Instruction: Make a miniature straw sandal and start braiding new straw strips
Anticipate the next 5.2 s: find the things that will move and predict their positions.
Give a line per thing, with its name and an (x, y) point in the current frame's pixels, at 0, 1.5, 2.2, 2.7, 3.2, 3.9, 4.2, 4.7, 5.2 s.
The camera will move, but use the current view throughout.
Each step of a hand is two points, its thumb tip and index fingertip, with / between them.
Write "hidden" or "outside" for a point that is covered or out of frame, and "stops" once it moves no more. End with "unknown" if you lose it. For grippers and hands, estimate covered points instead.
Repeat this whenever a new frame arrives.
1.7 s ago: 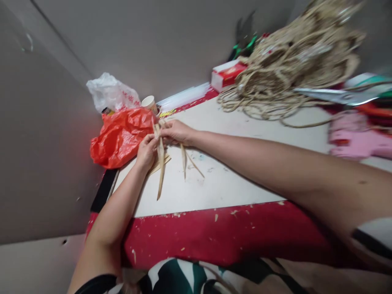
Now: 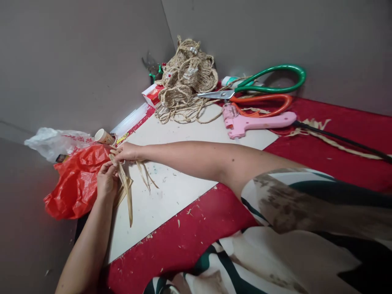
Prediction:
wide flat straw strip: (126, 186) (130, 192) (132, 194) (129, 195) (130, 196) (116, 204) (117, 200) (119, 203) (120, 204)
left hand: (119, 164)/(114, 163) (119, 170)/(115, 166) (121, 170)/(115, 164) (117, 170)/(112, 165) (118, 172)/(114, 165) (108, 169)/(109, 171) (110, 168)/(109, 171) (113, 169)/(111, 168) (115, 171)/(113, 169)
right hand: (117, 164)/(119, 160) (119, 167)/(120, 164) (118, 169)/(120, 166) (117, 169)/(120, 165) (116, 170)/(122, 165) (116, 161)/(116, 162) (113, 156)/(119, 156) (114, 168)/(121, 164) (112, 171)/(121, 165)

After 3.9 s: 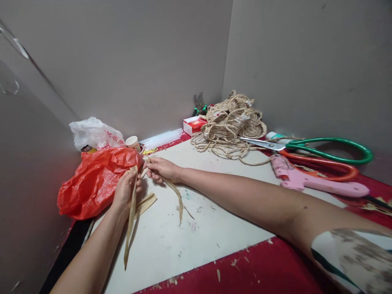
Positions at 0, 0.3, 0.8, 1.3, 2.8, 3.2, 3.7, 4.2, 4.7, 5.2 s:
wide flat straw strip: (132, 214) (134, 211) (136, 214) (137, 216) (148, 209) (147, 194) (130, 199) (121, 205) (138, 211) (144, 212)
bunch of thin straw strips: (175, 189) (175, 194) (178, 194) (178, 194) (178, 194) (168, 183) (191, 145) (195, 139) (169, 190) (170, 189)
left hand: (139, 171)/(136, 174) (139, 171)/(135, 174) (143, 174)/(138, 171) (145, 176)/(140, 173) (143, 173)/(136, 170) (135, 170)/(128, 172) (127, 169)/(119, 171) (129, 168)/(124, 172) (140, 170)/(137, 170) (144, 173)/(141, 174)
right hand: (146, 167)/(146, 168) (146, 161)/(151, 163) (143, 173)/(151, 171) (141, 175)/(151, 173) (144, 174)/(151, 174) (153, 156)/(152, 157) (189, 122)/(189, 122) (190, 115)/(187, 115) (140, 172)/(149, 171) (143, 173)/(150, 171)

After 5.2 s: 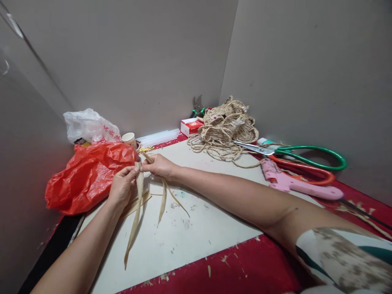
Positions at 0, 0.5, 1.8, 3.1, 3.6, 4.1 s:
wide flat straw strip: (138, 208) (141, 204) (107, 196) (100, 182) stops
bunch of thin straw strips: (165, 187) (165, 184) (179, 155) (150, 197) (146, 192) (145, 196)
left hand: (141, 169)/(137, 170) (139, 167)/(137, 169) (113, 158)/(110, 157) (137, 164)/(138, 164) (129, 165)/(131, 164) (138, 165)/(138, 171)
right hand: (139, 169)/(147, 168) (144, 166)/(150, 166) (169, 130)/(169, 131) (136, 177)/(134, 185) (140, 169)/(139, 177) (138, 168)/(140, 179)

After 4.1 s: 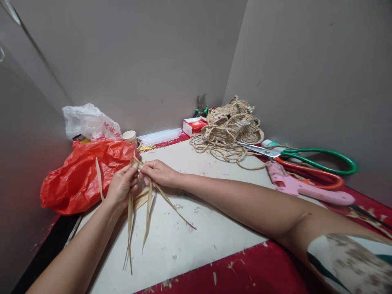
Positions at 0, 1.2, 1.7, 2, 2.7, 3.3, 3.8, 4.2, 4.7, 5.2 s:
bunch of thin straw strips: (146, 196) (137, 211) (138, 211) (138, 209) (163, 163) (160, 169) (162, 171) (165, 178) (161, 188) (136, 215)
single thin straw strip: (176, 210) (159, 210) stops
left hand: (140, 164)/(139, 170) (135, 159)/(143, 175) (136, 159)/(146, 172) (143, 163)/(147, 175) (155, 176)/(154, 183) (148, 173)/(141, 182) (148, 179)/(138, 185) (149, 186)/(141, 188) (138, 168)/(136, 171) (145, 168)/(145, 172)
right hand: (139, 167)/(141, 178) (138, 162)/(136, 172) (136, 170)/(133, 175) (143, 155)/(144, 163) (172, 128)/(174, 132) (171, 128)/(177, 137) (165, 136)/(173, 144) (162, 139)/(166, 146) (148, 153)/(151, 158) (137, 166)/(138, 168)

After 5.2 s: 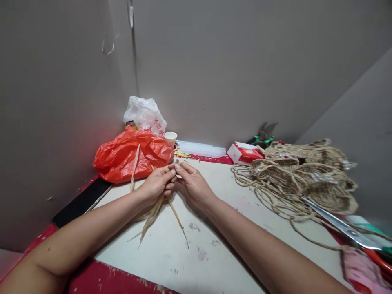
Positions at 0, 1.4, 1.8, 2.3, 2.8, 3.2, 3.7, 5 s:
bunch of thin straw strips: (156, 206) (157, 204) (181, 174) (195, 190) (192, 199) (190, 197) stops
left hand: (180, 170)/(177, 173) (177, 173)/(174, 183) (180, 176)/(180, 183) (172, 171)/(169, 173) (173, 172)/(176, 174) (172, 172)/(177, 173) (172, 171)/(176, 171) (170, 162)/(174, 167)
right hand: (173, 165)/(171, 167) (175, 167)/(168, 169) (194, 152)/(194, 160) (192, 155)/(201, 163) (176, 169)/(183, 173) (174, 170)/(179, 171) (176, 168)/(179, 170) (186, 157)/(181, 166)

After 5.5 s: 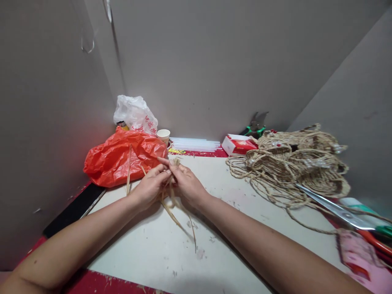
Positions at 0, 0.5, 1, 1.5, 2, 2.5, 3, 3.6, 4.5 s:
bunch of thin straw strips: (169, 192) (153, 204) (153, 204) (180, 162) (199, 174) (203, 241) (208, 204) (203, 215) (188, 213)
single thin straw strip: (173, 217) (173, 217) (173, 217) (173, 217) (173, 217) (146, 211) (174, 168) (161, 206) (166, 219)
left hand: (177, 172)/(175, 172) (173, 171)/(172, 178) (173, 170)/(173, 178) (170, 170)/(167, 177) (148, 157)/(144, 170) (146, 156)/(143, 154) (146, 154)/(143, 156) (162, 163)/(157, 161) (173, 173)/(168, 172)
right hand: (168, 161)/(157, 163) (172, 159)/(162, 164) (169, 163)/(170, 174) (196, 142)/(197, 151) (201, 145)/(205, 152) (149, 206)/(160, 207) (174, 168)/(186, 170) (165, 178)/(168, 183) (168, 163)/(164, 171)

